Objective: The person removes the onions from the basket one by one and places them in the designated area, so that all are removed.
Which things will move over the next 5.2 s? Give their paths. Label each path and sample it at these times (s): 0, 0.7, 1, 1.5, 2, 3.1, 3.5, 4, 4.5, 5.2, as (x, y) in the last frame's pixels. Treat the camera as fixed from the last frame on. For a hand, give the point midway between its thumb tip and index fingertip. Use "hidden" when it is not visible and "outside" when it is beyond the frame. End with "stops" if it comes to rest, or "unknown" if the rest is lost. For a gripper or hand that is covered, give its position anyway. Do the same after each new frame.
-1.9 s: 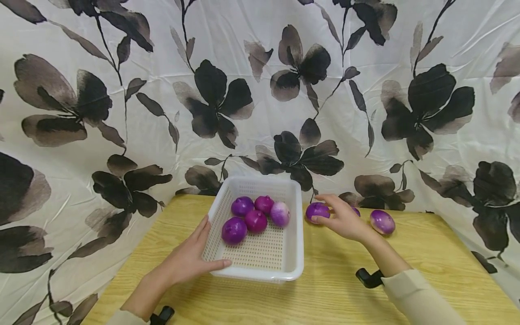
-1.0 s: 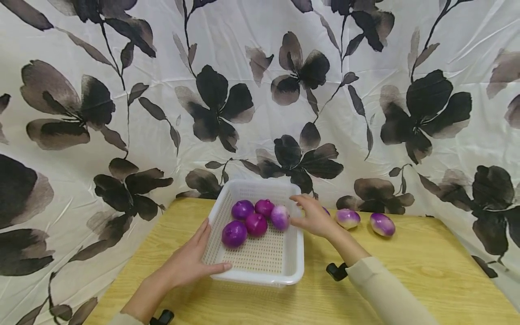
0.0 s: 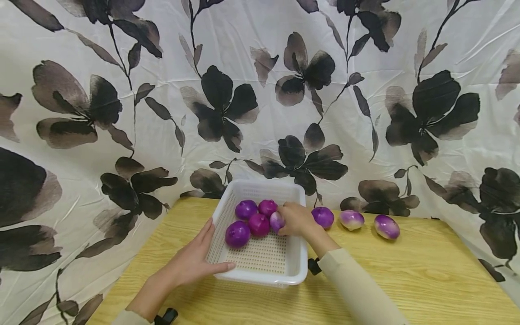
light purple and white onion: (279, 221) (279, 218) (276, 212) (279, 202) (290, 202) (316, 212) (323, 220) (325, 235) (324, 240) (324, 240)
right hand: (271, 222) (269, 217) (266, 212) (269, 202) (281, 200) (309, 206) (316, 216) (318, 229) (319, 234) (320, 236)

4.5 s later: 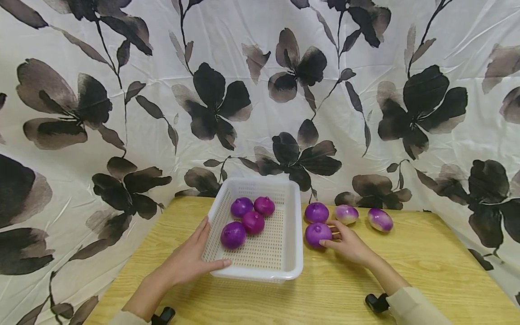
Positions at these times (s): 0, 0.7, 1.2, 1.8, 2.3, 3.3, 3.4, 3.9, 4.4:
right hand: (314, 230) (315, 232) (316, 231) (321, 228) (312, 222) (265, 219) (261, 220) (248, 223) (246, 224)

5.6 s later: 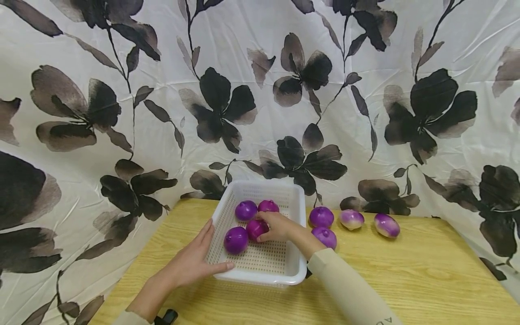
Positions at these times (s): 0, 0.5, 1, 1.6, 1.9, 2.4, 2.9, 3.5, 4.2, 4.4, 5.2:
magenta onion: (258, 230) (260, 232) (261, 231) (272, 230) (278, 228) (290, 225) (310, 228) (333, 231) (349, 234) (353, 237) (356, 240)
right hand: (249, 227) (249, 230) (251, 228) (260, 228) (266, 226) (279, 223) (298, 224) (320, 228) (338, 229) (340, 232) (343, 235)

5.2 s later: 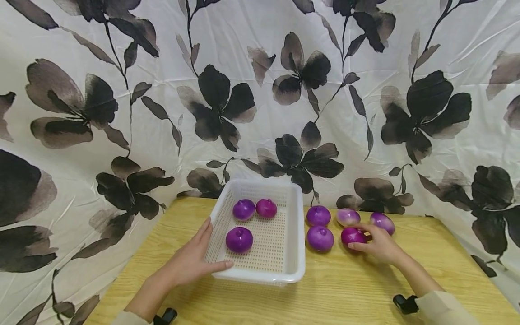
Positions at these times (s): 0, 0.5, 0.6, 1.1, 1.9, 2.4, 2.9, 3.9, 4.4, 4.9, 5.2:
right hand: (340, 233) (342, 234) (342, 235) (343, 235) (348, 233) (336, 233) (316, 231) (265, 230) (242, 234) (233, 237) (233, 241)

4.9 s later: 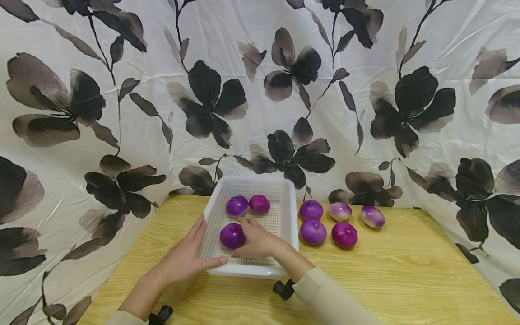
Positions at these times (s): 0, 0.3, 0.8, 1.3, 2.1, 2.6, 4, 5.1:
large dark purple onion: (233, 236) (232, 236) (224, 250) (226, 248) (246, 236) (259, 233) (299, 228) (355, 221)
right hand: (227, 234) (226, 237) (219, 246) (218, 246) (236, 236) (249, 232) (289, 226) (342, 218)

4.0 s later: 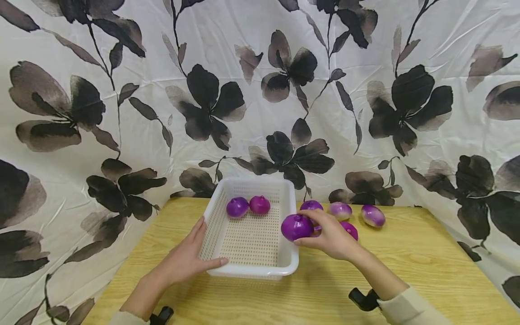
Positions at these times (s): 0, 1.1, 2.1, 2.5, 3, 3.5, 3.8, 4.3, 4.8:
large dark purple onion: (297, 227) (353, 220) (378, 226) (378, 230) (377, 233) (377, 234) stops
right hand: (288, 226) (341, 218) (367, 224) (368, 226) (368, 230) (368, 230) (369, 232) (366, 224) (330, 213)

